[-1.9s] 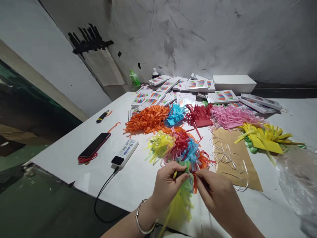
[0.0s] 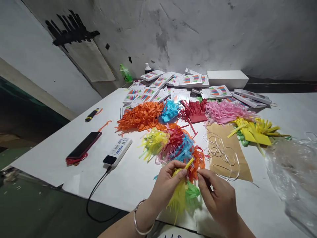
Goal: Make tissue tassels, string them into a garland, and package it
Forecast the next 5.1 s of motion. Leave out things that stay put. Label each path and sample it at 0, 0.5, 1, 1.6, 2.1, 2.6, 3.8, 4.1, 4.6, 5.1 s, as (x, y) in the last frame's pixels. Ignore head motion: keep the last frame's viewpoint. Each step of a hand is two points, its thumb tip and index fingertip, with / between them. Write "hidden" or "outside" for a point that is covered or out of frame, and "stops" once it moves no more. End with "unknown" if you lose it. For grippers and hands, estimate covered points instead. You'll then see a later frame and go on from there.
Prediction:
yellow tissue tassel: (178, 194) (188, 173) (163, 182) (179, 182) stops
pink tissue tassel: hidden hidden (161, 157) (161, 157) hidden hidden (172, 165) (175, 169) (175, 173) (176, 174)
red tissue tassel: (175, 138) (175, 138) (175, 138) (167, 141) (171, 145) (166, 163) (161, 172) (166, 178) (165, 190) (168, 191)
white ribbon string: (221, 153) (221, 154) (211, 152) (217, 151) (210, 150) (214, 150) (215, 151) stops
left hand: (188, 170)/(186, 169) (185, 175)/(187, 177) (195, 203)/(200, 202) (158, 136)/(159, 139) (166, 141)/(161, 148) (158, 176)/(162, 177) (162, 164)/(171, 162) (166, 166)/(175, 165) (176, 169)/(179, 170) (178, 168)/(180, 169)
right hand: (200, 176)/(196, 173) (195, 173)/(193, 160) (227, 147)/(223, 147) (187, 147)/(186, 151) (170, 163)/(161, 164) (185, 161)/(183, 166) (177, 151)/(178, 155) (181, 158)/(178, 159) (185, 161)/(182, 157) (185, 170)/(185, 177)

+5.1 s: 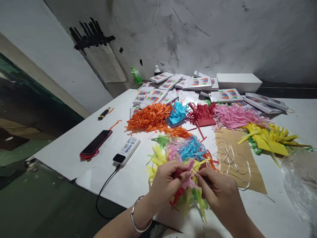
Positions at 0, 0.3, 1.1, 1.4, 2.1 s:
pink tissue tassel: (189, 179) (191, 181) (196, 192) stops
red tissue tassel: (177, 195) (185, 182) (183, 199) (181, 199) (181, 202)
left hand: (189, 173)/(190, 174) (186, 179)/(194, 177) (191, 180)/(194, 173) (187, 172)/(187, 175) (192, 176)/(191, 182)
right hand: (196, 175)/(196, 183) (193, 175)/(192, 166) (200, 176)/(196, 173) (198, 181)/(196, 185) (197, 180)/(197, 184)

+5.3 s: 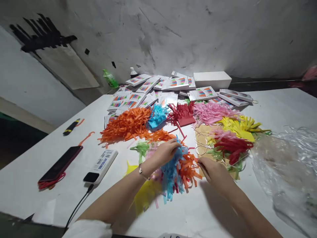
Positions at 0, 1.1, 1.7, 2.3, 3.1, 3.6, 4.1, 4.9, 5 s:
blue tissue tassel: (172, 165) (157, 183) (155, 184) (159, 194) (161, 198) (162, 200) (165, 202) (196, 226) (190, 221)
white ribbon string: (206, 147) (200, 171) (205, 170) (204, 173) (206, 173) (208, 174) (210, 174) (214, 183) (211, 182)
left hand: (179, 149)/(182, 148) (162, 194)/(170, 184) (153, 174)/(157, 170) (167, 180)/(167, 177) (168, 182)/(169, 179) (168, 183)/(170, 181) (173, 184)/(174, 183) (203, 222)/(206, 207) (190, 184)/(194, 183)
right hand: (200, 163)/(198, 168) (165, 193)/(164, 202) (167, 172)/(164, 175) (174, 183)/(173, 191) (175, 182)/(175, 190) (176, 184)/(176, 190) (178, 185)/(178, 192) (213, 142)/(209, 145) (194, 143)/(195, 146)

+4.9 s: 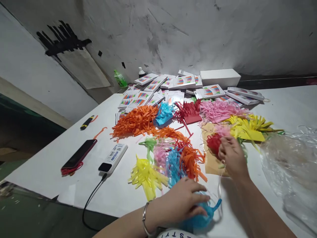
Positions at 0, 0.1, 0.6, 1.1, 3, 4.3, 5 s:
red tissue tassel: (215, 143) (215, 143) (215, 143) (215, 143) hidden (229, 134) (229, 134)
blue tissue tassel: (202, 215) (197, 209) (197, 209) (197, 209) hidden (242, 179) (242, 179)
orange tissue tassel: (192, 162) (192, 162) (188, 168) (188, 197) hidden (240, 159) (240, 159)
green tissue tassel: (149, 145) (149, 145) (149, 145) (149, 145) (149, 145) (129, 145) (162, 185)
white ribbon string: (220, 178) (216, 178) (210, 143) (227, 164) (196, 148) (202, 148) (205, 163)
left hand: (208, 214)/(212, 201) (196, 178)/(200, 177) (187, 151)/(187, 150) (196, 175)/(196, 177) (128, 141)/(129, 146) (139, 153)/(137, 142) (163, 167)/(160, 147)
right hand: (220, 138)/(216, 142) (200, 139)/(202, 142) (193, 163)/(189, 159) (207, 175)/(204, 181) unknown

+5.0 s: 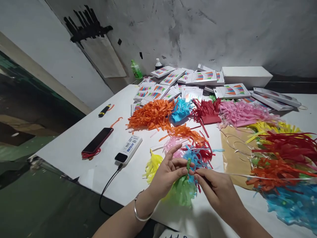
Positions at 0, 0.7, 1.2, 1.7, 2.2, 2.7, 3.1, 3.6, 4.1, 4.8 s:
green tissue tassel: (183, 188) (182, 192) (185, 196) (177, 214) (187, 214) stops
yellow tissue tassel: (155, 167) (155, 167) (155, 167) (155, 167) (159, 174) (185, 195) (189, 193) (195, 197) (221, 229) (222, 232)
pink tissue tassel: (173, 147) (173, 147) (173, 147) (173, 147) (173, 147) (173, 147) (173, 147) (173, 147) (173, 147) (188, 174)
white ribbon string: (240, 175) (242, 176) (243, 177) (227, 151) (232, 156) (250, 189) (251, 189) (255, 188) (249, 197) (255, 189)
left hand: (188, 170)/(182, 146) (190, 175)/(184, 147) (191, 178)/(182, 149) (189, 186)/(194, 177) (160, 162)/(157, 162) (191, 182)/(188, 174) (193, 184)/(197, 181) (195, 179)/(200, 178) (209, 211)/(221, 205) (189, 163)/(185, 166)
right hand: (197, 177)/(193, 181) (197, 178)/(196, 188) (196, 174)/(194, 173) (221, 160)/(219, 158) (204, 174)/(201, 174) (201, 186)/(197, 192) (200, 180)/(198, 181) (200, 175)/(199, 175) (270, 154)/(271, 156) (206, 179)/(200, 181)

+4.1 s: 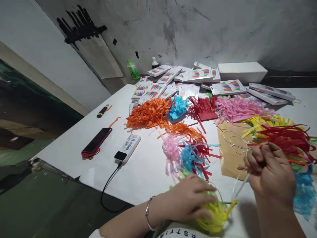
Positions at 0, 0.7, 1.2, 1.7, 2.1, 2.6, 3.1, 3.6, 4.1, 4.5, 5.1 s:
pink tissue tassel: (172, 150) (185, 168) (190, 171) (196, 182) (197, 184) (197, 186) (197, 186) (202, 189) (207, 192) (219, 213) (219, 213)
blue tissue tassel: (189, 158) (189, 158) (189, 158) (189, 158) (189, 158) (189, 158) (189, 158) (189, 158) (189, 158) (186, 160) (192, 189)
white ribbon string: (240, 185) (244, 177) (249, 176) (252, 173) (250, 175) (250, 176) (251, 175) (250, 175) (257, 173) (240, 150) (261, 178)
left hand: (205, 201)/(215, 195) (184, 157)/(182, 161) (181, 162)/(184, 151) (181, 157)/(187, 153) (200, 171)/(200, 170) (198, 170)/(199, 169) (198, 170)/(199, 169) (197, 176)/(204, 173) (215, 199)/(221, 199) (180, 146)/(180, 149) (203, 163)/(204, 154)
right hand: (259, 144)/(261, 147) (200, 171)/(194, 173) (205, 166)/(200, 168) (210, 172)/(206, 173) (213, 175)/(209, 172) (212, 176)/(209, 177) (213, 176)/(209, 177) (206, 173)/(203, 167) (235, 162)/(232, 164) (239, 158)/(239, 156) (209, 171)/(204, 173)

